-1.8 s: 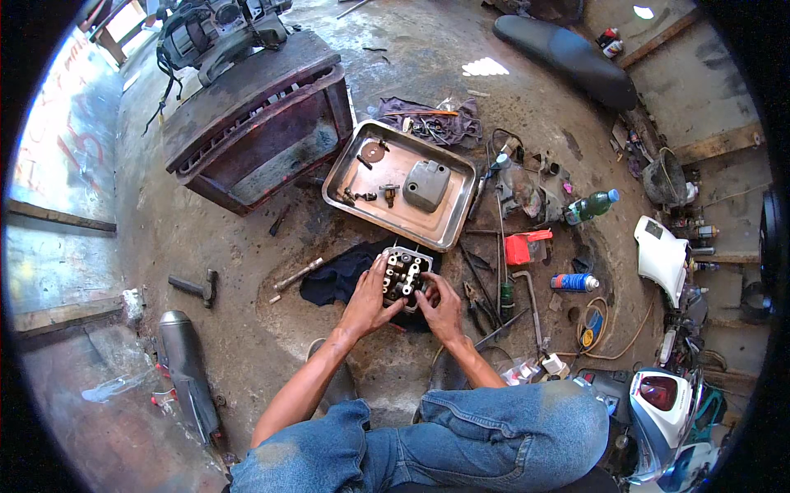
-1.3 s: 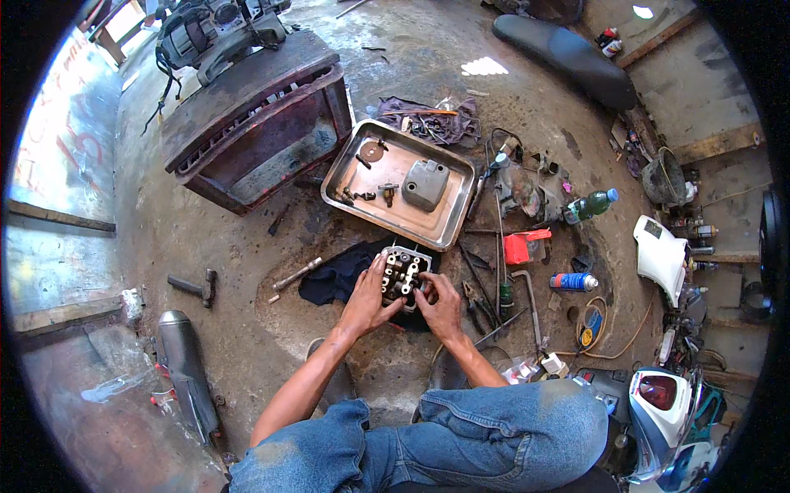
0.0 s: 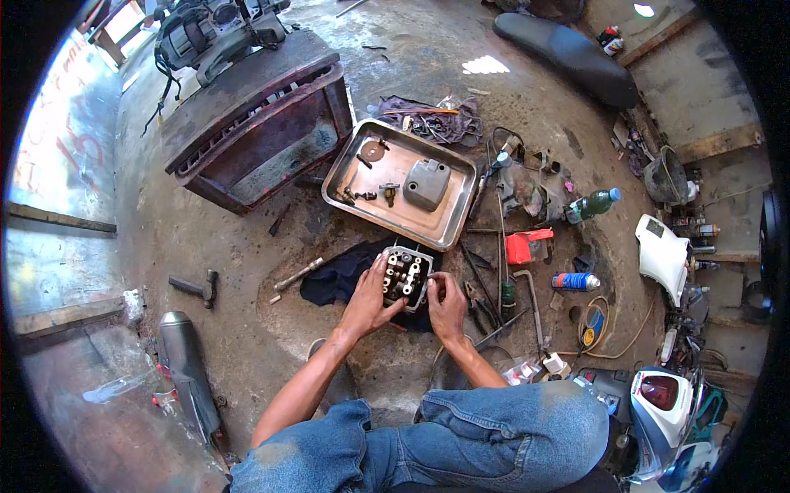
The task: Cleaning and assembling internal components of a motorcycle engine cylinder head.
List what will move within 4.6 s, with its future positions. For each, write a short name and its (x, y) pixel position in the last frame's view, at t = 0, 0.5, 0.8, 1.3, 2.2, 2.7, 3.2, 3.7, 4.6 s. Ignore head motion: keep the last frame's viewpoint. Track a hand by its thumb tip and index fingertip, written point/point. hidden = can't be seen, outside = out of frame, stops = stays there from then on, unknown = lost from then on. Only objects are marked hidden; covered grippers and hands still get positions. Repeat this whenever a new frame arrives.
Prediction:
right hand: (432, 280)/(435, 277) (417, 293)/(424, 275) (430, 281)/(432, 278) (432, 285)/(435, 283) (418, 291)/(424, 276) (427, 280)/(428, 283) (422, 280)/(427, 285) (436, 292)/(437, 287) (421, 283)/(424, 277)

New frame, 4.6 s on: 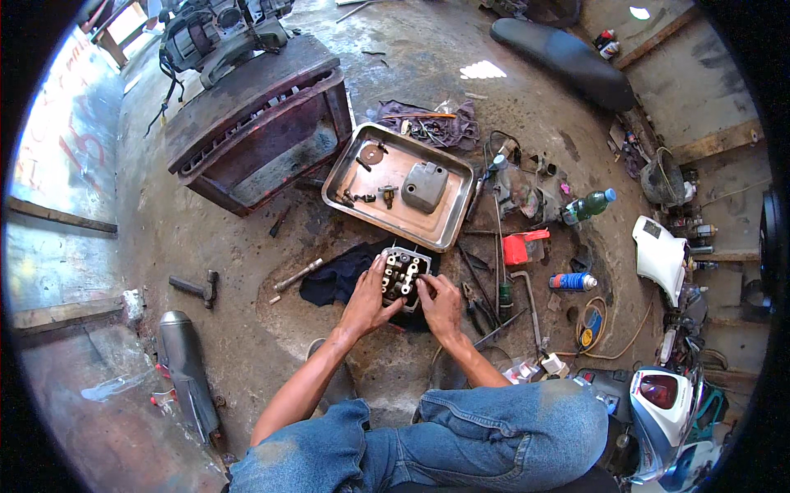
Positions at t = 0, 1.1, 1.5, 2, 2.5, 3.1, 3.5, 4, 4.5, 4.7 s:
metal engine cylinder head: (404, 277) (404, 278) (404, 277) (398, 282) (304, 287) (335, 300) (397, 291) (389, 281) (395, 276) (395, 276)
small metal rocker arm: hidden hidden hidden hidden (361, 280) (363, 280) (468, 293) (436, 274) (420, 292) (410, 301)
left hand: (402, 302)/(382, 253) (402, 302)/(383, 255) (381, 289)/(364, 263) (393, 279)/(377, 279) (281, 290)/(284, 292) (330, 309)/(316, 283) (395, 299)/(385, 274) (389, 282)/(385, 260) (404, 290)/(407, 279) (393, 304)/(392, 289)
right hand: (419, 283)/(422, 278) (446, 295)/(447, 304) (441, 290)/(445, 279) (423, 285)/(428, 271) (411, 289)/(416, 282) (374, 289)/(362, 276) (466, 286)/(464, 284) (437, 282)/(439, 268) (425, 302)/(433, 287) (417, 314)/(428, 286)

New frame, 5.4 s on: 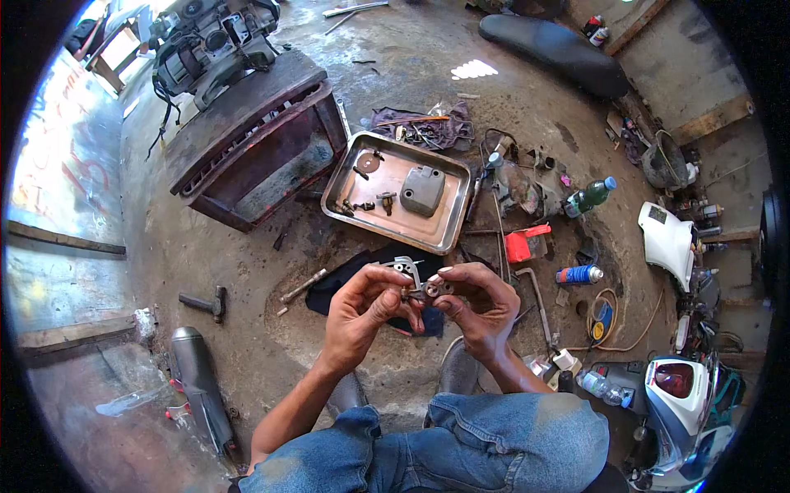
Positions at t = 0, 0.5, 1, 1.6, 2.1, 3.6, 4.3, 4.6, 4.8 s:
metal engine cylinder head: (395, 279) (395, 279) (395, 279) (395, 279) (388, 286) (380, 285) (390, 286) stops
small metal rocker arm: (426, 291) (434, 299) (431, 277) (449, 272) (433, 259) (389, 279) hidden hidden hidden
left hand: (390, 297)/(404, 281) (400, 311)/(412, 291) (359, 282)/(366, 278) (354, 298)/(353, 292) (365, 293)/(365, 288) (360, 285)/(355, 279) (363, 301)/(366, 297) stops
right hand: (434, 305)/(443, 273) (445, 307)/(459, 271) (448, 282)/(450, 264) (463, 267)/(454, 269) (445, 265)/(436, 259) (396, 286)/(394, 273) (427, 281)/(423, 277) stops

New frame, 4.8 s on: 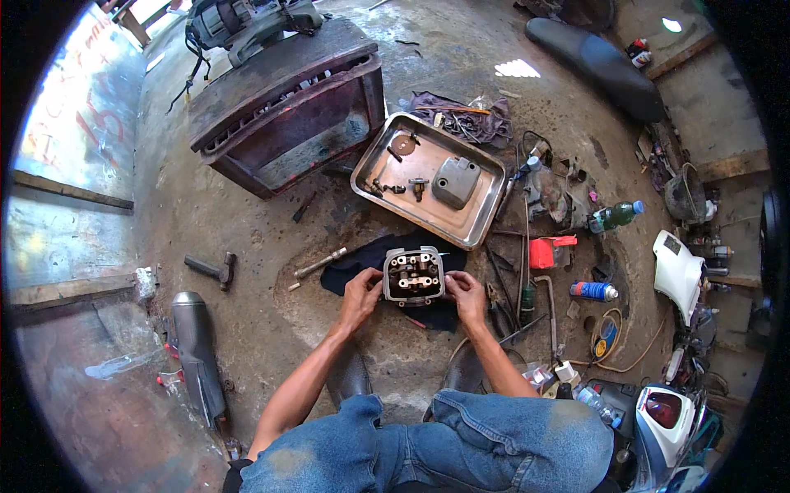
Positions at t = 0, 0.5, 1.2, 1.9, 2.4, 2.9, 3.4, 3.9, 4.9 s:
dark steel bolt: (394, 154) (394, 154) (394, 154) (394, 154) (394, 154) (394, 154) (394, 154) (392, 158) (475, 208)
left hand: (381, 281)/(380, 276) (380, 290)/(379, 284) (381, 282)/(381, 276) (383, 256)/(379, 252) (377, 261)/(382, 261) (380, 281)/(384, 269) (358, 276)/(371, 280) (317, 290)/(343, 309) (369, 276)/(361, 265)
right hand: (446, 277)/(445, 274) (445, 276)/(440, 276) (446, 276)/(441, 277) (437, 272)/(439, 264) (437, 274)/(436, 264) (436, 260)/(432, 254) (457, 199)/(459, 204) (398, 169)/(400, 159) (483, 200)/(471, 214)

